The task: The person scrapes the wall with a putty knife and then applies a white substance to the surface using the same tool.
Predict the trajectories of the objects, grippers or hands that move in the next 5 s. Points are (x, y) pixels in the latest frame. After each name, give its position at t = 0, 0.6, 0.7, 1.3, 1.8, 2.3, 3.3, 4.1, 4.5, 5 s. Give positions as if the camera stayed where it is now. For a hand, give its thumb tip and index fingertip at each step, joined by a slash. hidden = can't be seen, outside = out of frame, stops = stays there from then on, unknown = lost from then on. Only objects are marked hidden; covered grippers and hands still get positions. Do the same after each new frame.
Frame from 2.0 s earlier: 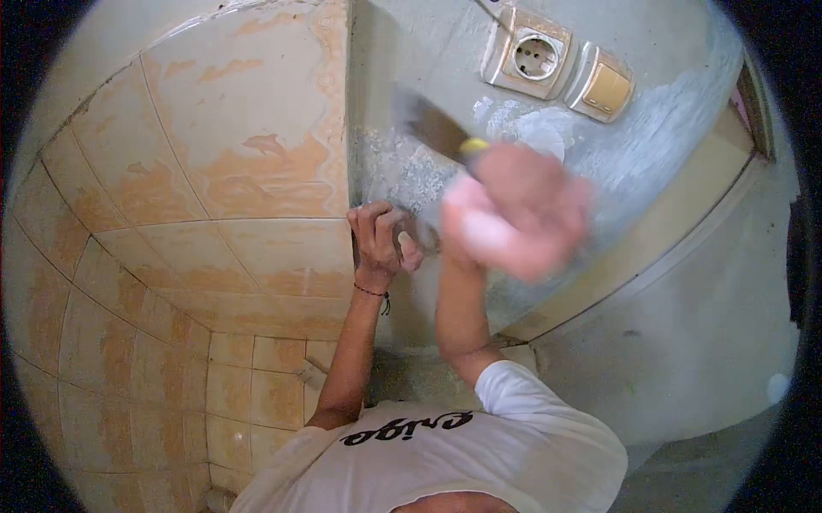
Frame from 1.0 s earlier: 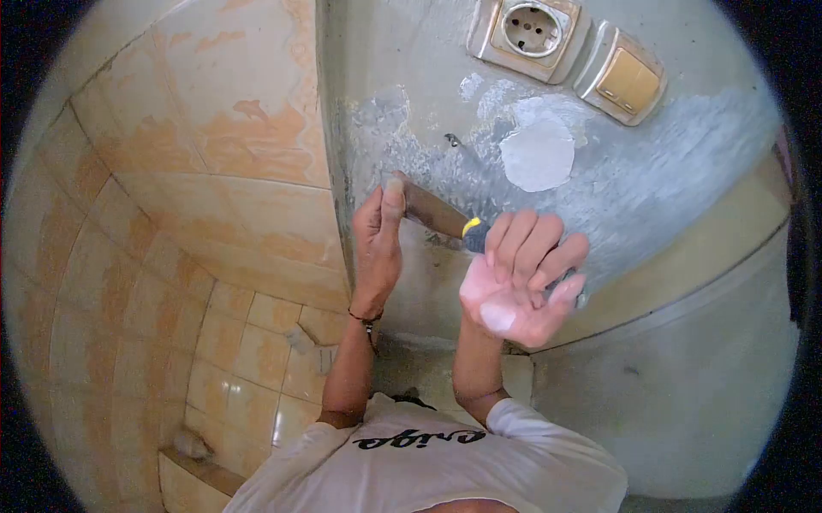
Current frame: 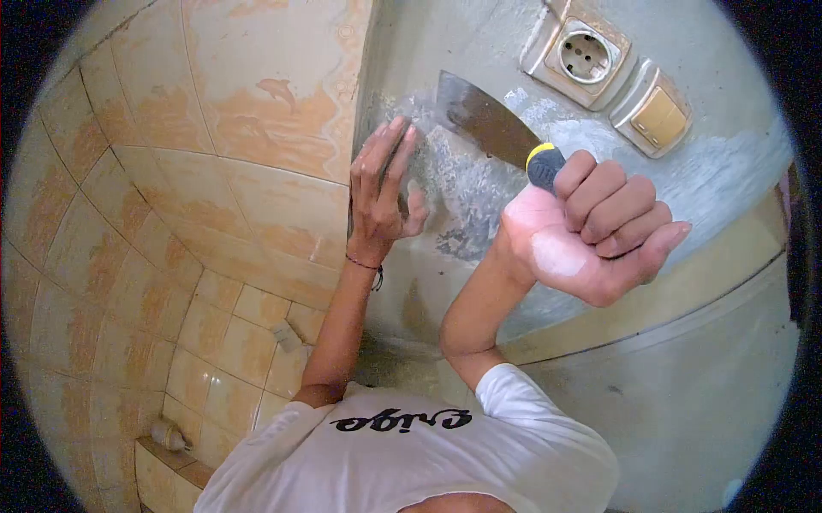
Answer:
putty knife with gray and yellow handle: (536, 154) (504, 158) (465, 137) (460, 133) (485, 149) (486, 151) (490, 156) (486, 166) (466, 157) (480, 158)
right hand: (680, 236)/(619, 252) (647, 284)/(563, 276) (628, 275)/(544, 270) (612, 226)/(530, 239) (620, 288)/(541, 278) (621, 274)/(539, 271) (617, 285)/(538, 280) (606, 304)/(518, 285) (594, 298)/(514, 281) (609, 289)/(519, 279)

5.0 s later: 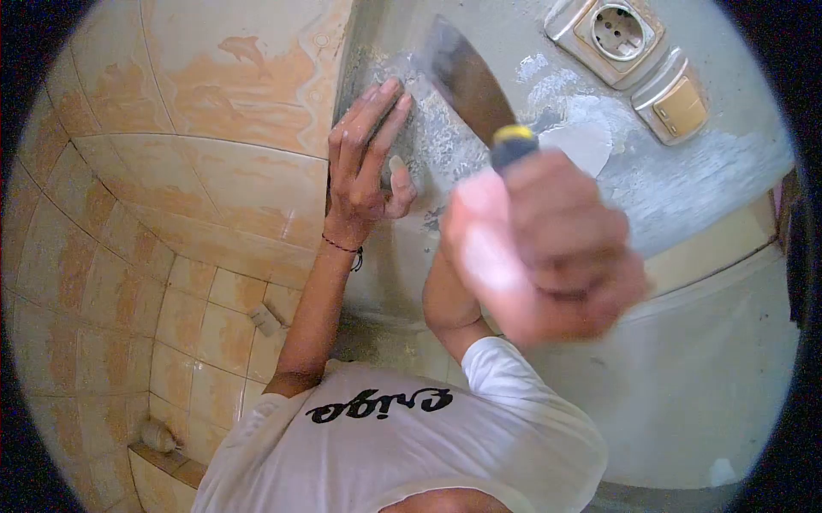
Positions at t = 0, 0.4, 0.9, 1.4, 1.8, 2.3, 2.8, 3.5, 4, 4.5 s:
putty knife with gray and yellow handle: (510, 132) (492, 125) (497, 126) (495, 130) (508, 139) (504, 125) (522, 139) (475, 108) (511, 119) (505, 95)
left hand: (403, 155)/(403, 97) (404, 155)/(403, 99) (405, 154)/(402, 98) (401, 156)/(403, 100) (403, 157)/(403, 100) (405, 156)/(404, 98) (407, 155)/(405, 97) (402, 162)/(401, 106) (394, 168)/(394, 115) (386, 167)/(392, 115)
right hand: (650, 298)/(553, 281) (644, 320)/(544, 295) (618, 298)/(529, 274) (617, 303)/(538, 279) (637, 314)/(549, 296) (631, 299)/(543, 277) (615, 268)/(547, 269) (535, 203)/(540, 232) (672, 228)/(601, 241) (692, 297)/(574, 279)

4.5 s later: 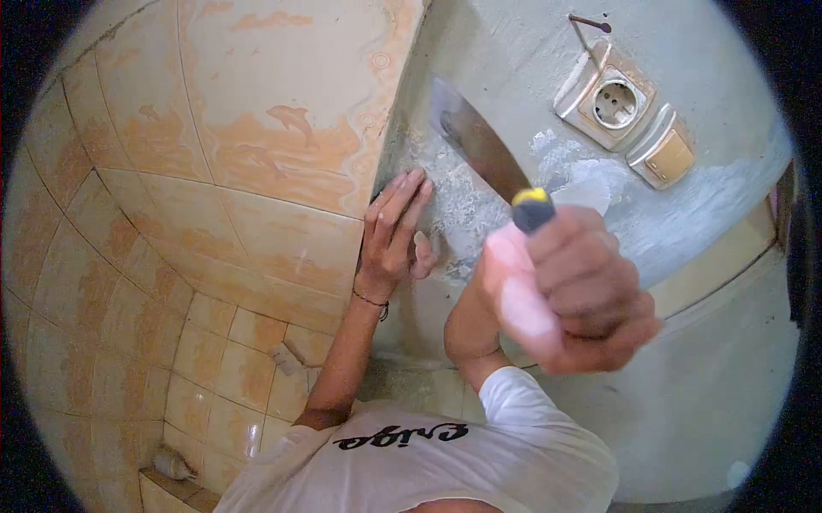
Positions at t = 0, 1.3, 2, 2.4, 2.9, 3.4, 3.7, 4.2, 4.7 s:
putty knife with gray and yellow handle: (527, 195) (571, 223) (497, 175) (518, 188) (494, 177) (503, 184) (522, 198) stops
right hand: (656, 333)/(574, 326) (664, 337)/(611, 329) (635, 295)/(582, 291) (632, 292)/(581, 293) (632, 307)/(570, 306) (631, 316)/(563, 311) (636, 335)/(563, 317) (638, 320)/(570, 315) (640, 307)/(572, 307)

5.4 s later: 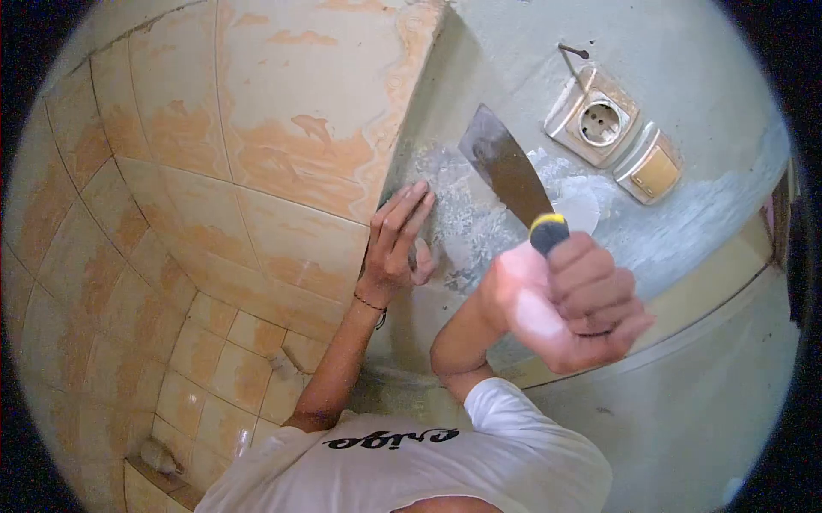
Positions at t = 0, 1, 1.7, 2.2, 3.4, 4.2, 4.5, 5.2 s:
putty knife with gray and yellow handle: (545, 218) (511, 200) (507, 202) (524, 219) (489, 193) (526, 267) (515, 298) (490, 353)
left hand: (418, 238)/(425, 193) (426, 239)/(427, 194) (424, 241)/(427, 195) (429, 242)/(428, 196) (430, 243)/(426, 196) (460, 263)/(424, 216) (458, 274)/(469, 256) (453, 345)/(453, 325)
right hand: (626, 304)/(573, 305) (573, 295)/(543, 290) (593, 300)/(543, 296) (627, 337)/(566, 331) (587, 256)/(537, 271) (597, 267)/(572, 299) (621, 298)/(589, 295) (502, 379)/(467, 347)

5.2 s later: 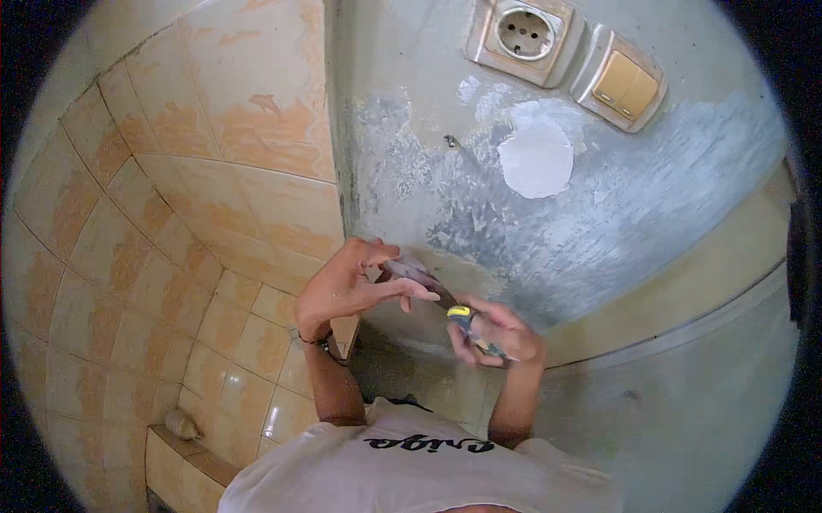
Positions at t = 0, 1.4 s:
putty knife with gray and yellow handle: (456, 309) (405, 188)
right hand: (467, 339)/(435, 303) (411, 205)/(415, 166)

